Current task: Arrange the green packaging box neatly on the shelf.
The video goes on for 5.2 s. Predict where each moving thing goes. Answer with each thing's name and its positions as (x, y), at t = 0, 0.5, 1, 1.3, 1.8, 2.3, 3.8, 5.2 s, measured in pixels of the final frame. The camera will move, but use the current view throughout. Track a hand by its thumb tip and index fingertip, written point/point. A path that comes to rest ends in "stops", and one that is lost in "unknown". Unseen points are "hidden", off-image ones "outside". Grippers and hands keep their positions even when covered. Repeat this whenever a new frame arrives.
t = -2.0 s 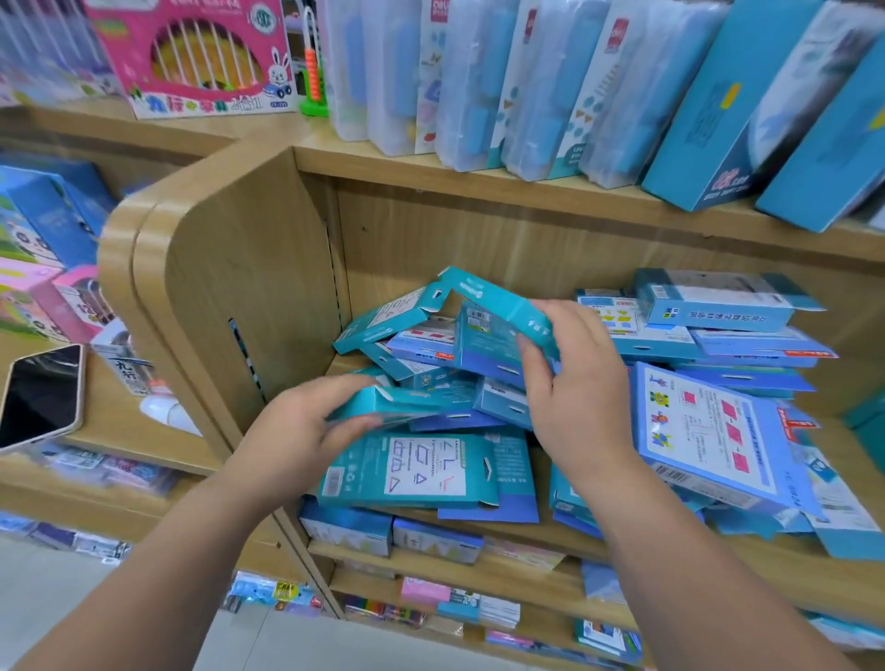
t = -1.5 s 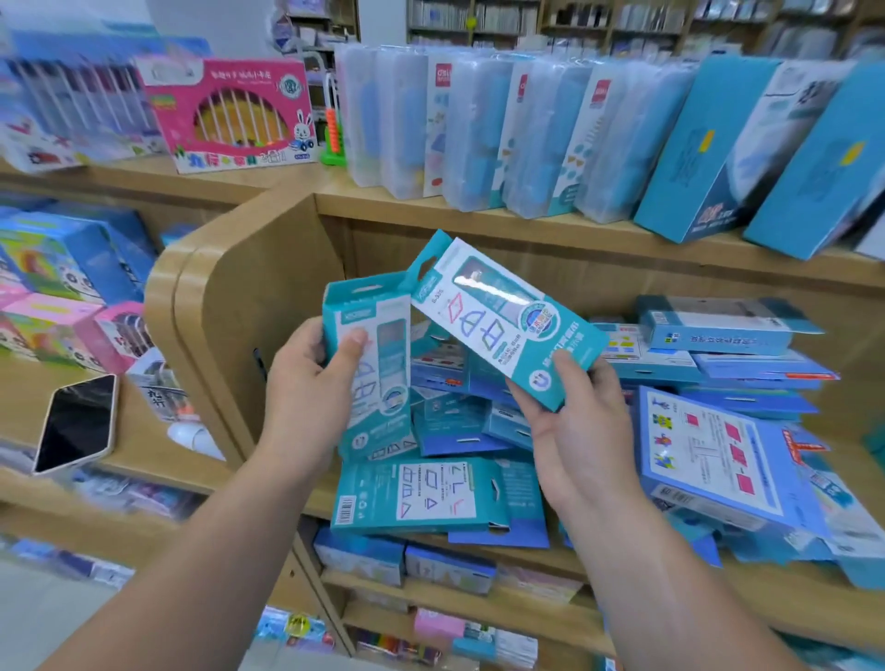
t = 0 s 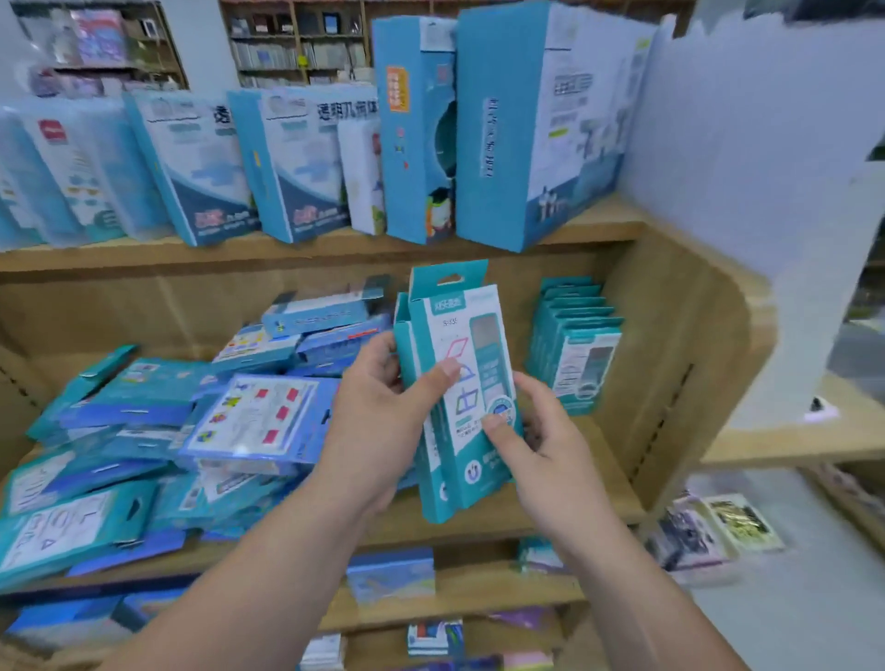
green geometry kit box: (425, 429) (543, 375) (553, 367) (557, 362) (567, 362) (566, 357) hidden hidden
green geometry kit box: (470, 385) (580, 402) (581, 403) (581, 397) (588, 391) (588, 389) (602, 378) (602, 378)
green geometry kit box: (69, 533) (69, 533) (69, 533) (69, 533) (69, 533) (69, 533) (69, 533) (23, 514)
left hand: (451, 365)/(437, 340) (571, 376)/(562, 355) (574, 378)/(564, 347) (579, 379)/(556, 344) (587, 381)/(560, 349) (575, 367)/(561, 341) (347, 369)/(349, 350) outside
right hand: (486, 413)/(494, 371) (579, 415)/(592, 397) (570, 415)/(622, 364) (571, 420)/(619, 368) (591, 428)/(615, 375) (594, 419)/(610, 368) (392, 370)/(387, 345) outside

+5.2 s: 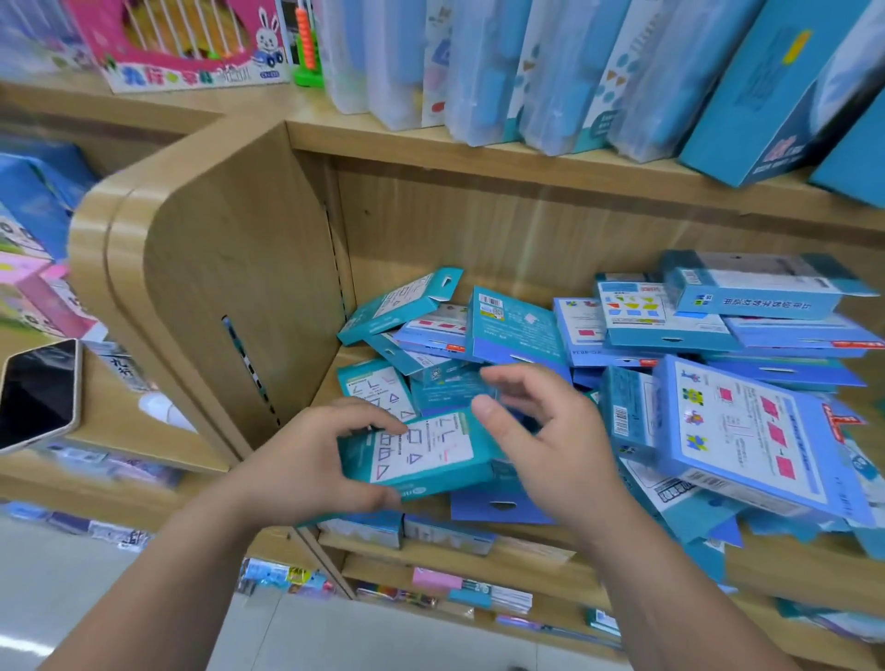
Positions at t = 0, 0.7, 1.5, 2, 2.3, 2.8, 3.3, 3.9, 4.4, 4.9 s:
green geometry kit box: (422, 451) (535, 331) (556, 341) (600, 339) (849, 453) outside outside outside outside outside
green geometry kit box: (401, 303) (401, 303) (417, 282) (420, 283) (600, 387) outside outside outside outside outside
left hand: (397, 499)/(408, 433) (435, 295)/(454, 301) (407, 286)/(397, 271) (403, 225)/(405, 222) (606, 293)/(630, 302) outside outside outside outside outside
right hand: (480, 403)/(477, 379) (529, 307)/(541, 296) (560, 315)/(569, 299) (592, 314)/(609, 283) (810, 392)/(829, 336) outside outside outside outside outside

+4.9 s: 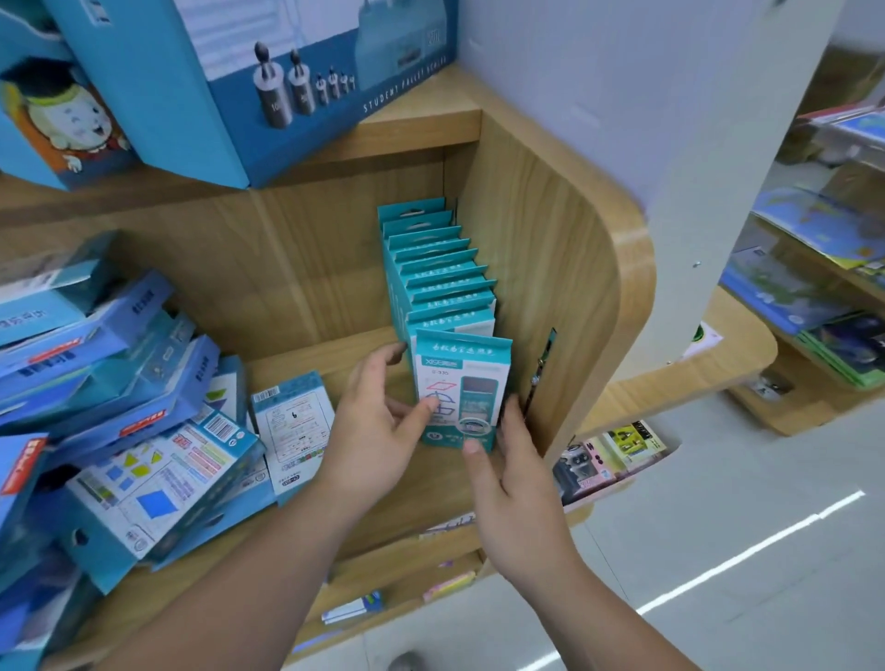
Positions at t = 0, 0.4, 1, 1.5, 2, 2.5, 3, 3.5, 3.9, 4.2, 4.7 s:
green geometry kit box: (460, 390) (470, 380) (472, 377) (470, 380) (479, 357) stops
left hand: (432, 396)/(408, 345) (439, 393)/(412, 343) (440, 383)/(420, 342) (441, 387)/(416, 343) (414, 447)/(386, 403) (72, 652)/(27, 629) outside outside outside outside outside
right hand: (469, 434)/(495, 383) (472, 418)/(483, 362) (463, 423)/(486, 354) (468, 424)/(487, 361) (467, 455)/(479, 395) (161, 605)/(159, 568) outside outside outside outside outside

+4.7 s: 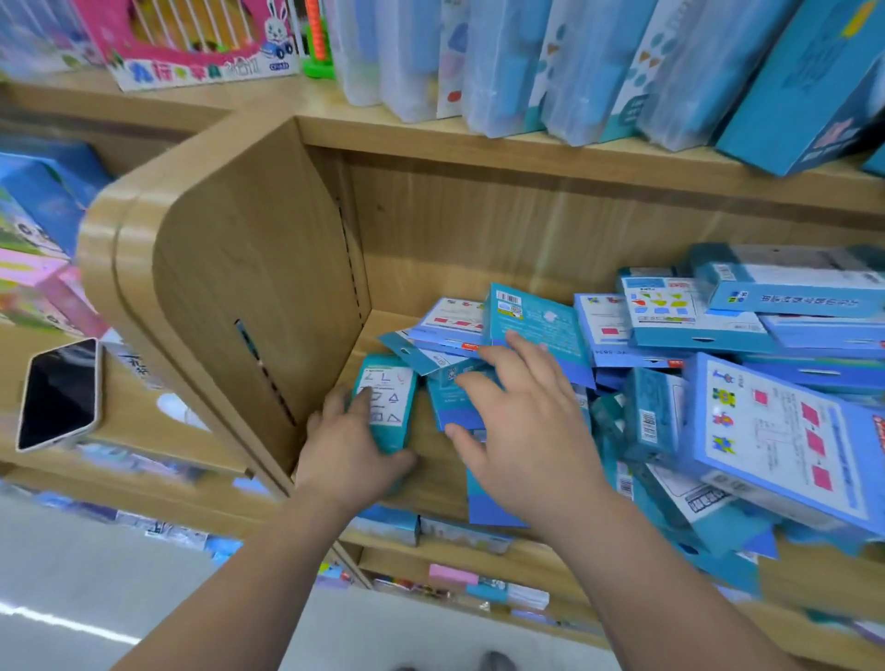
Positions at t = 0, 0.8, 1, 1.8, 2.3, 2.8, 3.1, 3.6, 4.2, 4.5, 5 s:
green geometry kit box: (383, 404) (380, 391) (453, 394) outside outside outside outside outside outside stops
left hand: (416, 450)/(366, 386) (315, 426)/(362, 373) (415, 414)/(448, 376) outside outside outside outside outside outside outside outside
right hand: (452, 436)/(468, 392) (392, 384)/(421, 344) (452, 391)/(494, 338) outside outside outside outside outside outside outside outside

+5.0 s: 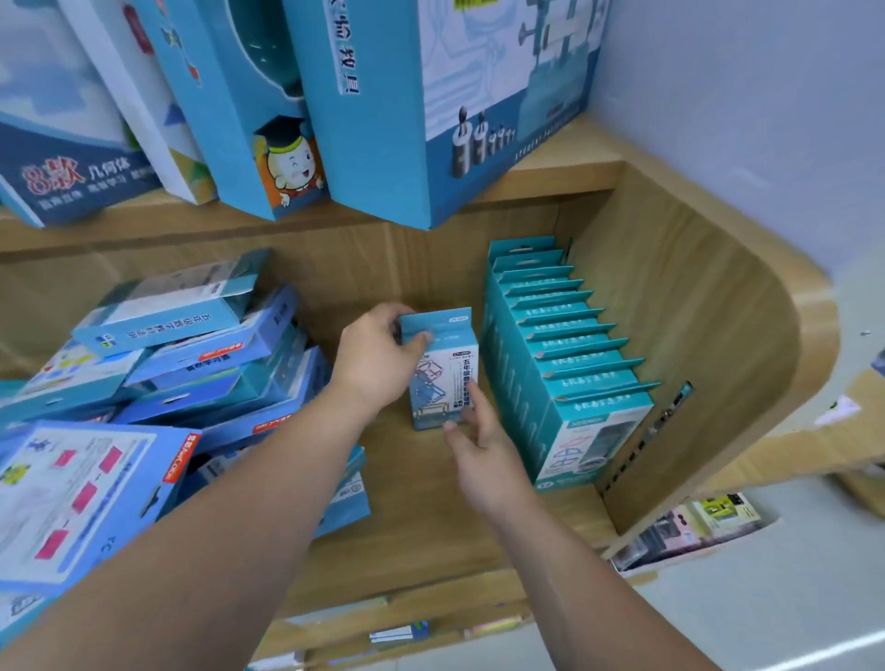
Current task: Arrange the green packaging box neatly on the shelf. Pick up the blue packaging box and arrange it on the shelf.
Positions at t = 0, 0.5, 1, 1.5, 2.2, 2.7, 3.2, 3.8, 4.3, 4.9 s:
light blue and white box: (442, 368) (459, 329) (459, 321) (457, 296) stops
light blue and white box: (169, 304) (169, 304) (169, 304) (169, 304) (185, 298) (166, 325) (385, 368) (422, 376) (455, 346) (463, 339)
left hand: (427, 332)/(418, 318) (447, 323)/(426, 308) (432, 305)/(426, 306) (226, 318)/(222, 297) (158, 350)/(147, 291) (123, 430)/(102, 319) (348, 459)/(343, 379) (404, 417)/(405, 377) (438, 352)/(422, 327) (440, 348)/(428, 334)
right hand: (450, 423)/(467, 377) (440, 388)/(464, 340) (438, 377)/(463, 326) (333, 314)/(327, 306) (224, 288)/(226, 314) (239, 315)/(196, 326) (434, 360)/(394, 375) (443, 403)/(452, 355) (449, 400)/(473, 349) (445, 389)/(479, 335)

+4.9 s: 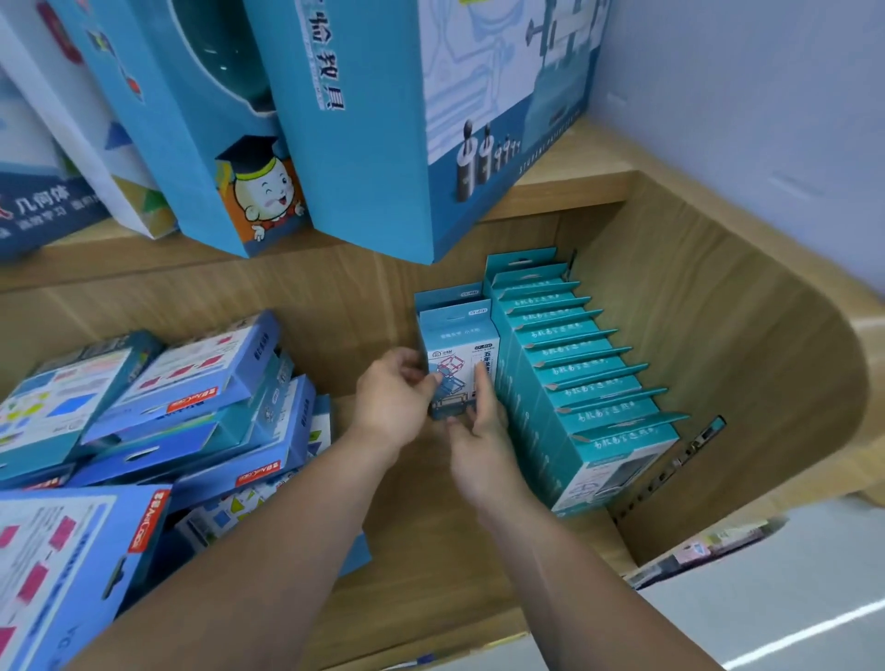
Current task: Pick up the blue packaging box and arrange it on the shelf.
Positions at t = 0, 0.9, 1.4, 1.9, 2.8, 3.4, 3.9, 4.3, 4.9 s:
periwinkle blue area-learning kit box: outside outside outside outside outside outside outside outside (377, 386)
left hand: (437, 370)/(423, 355) outside outside outside outside outside outside outside (350, 366)/(345, 325)
right hand: (446, 417)/(480, 356) (127, 485)/(120, 461) outside (60, 474)/(51, 420) outside outside outside (93, 387)/(109, 346) (404, 414)/(426, 368)

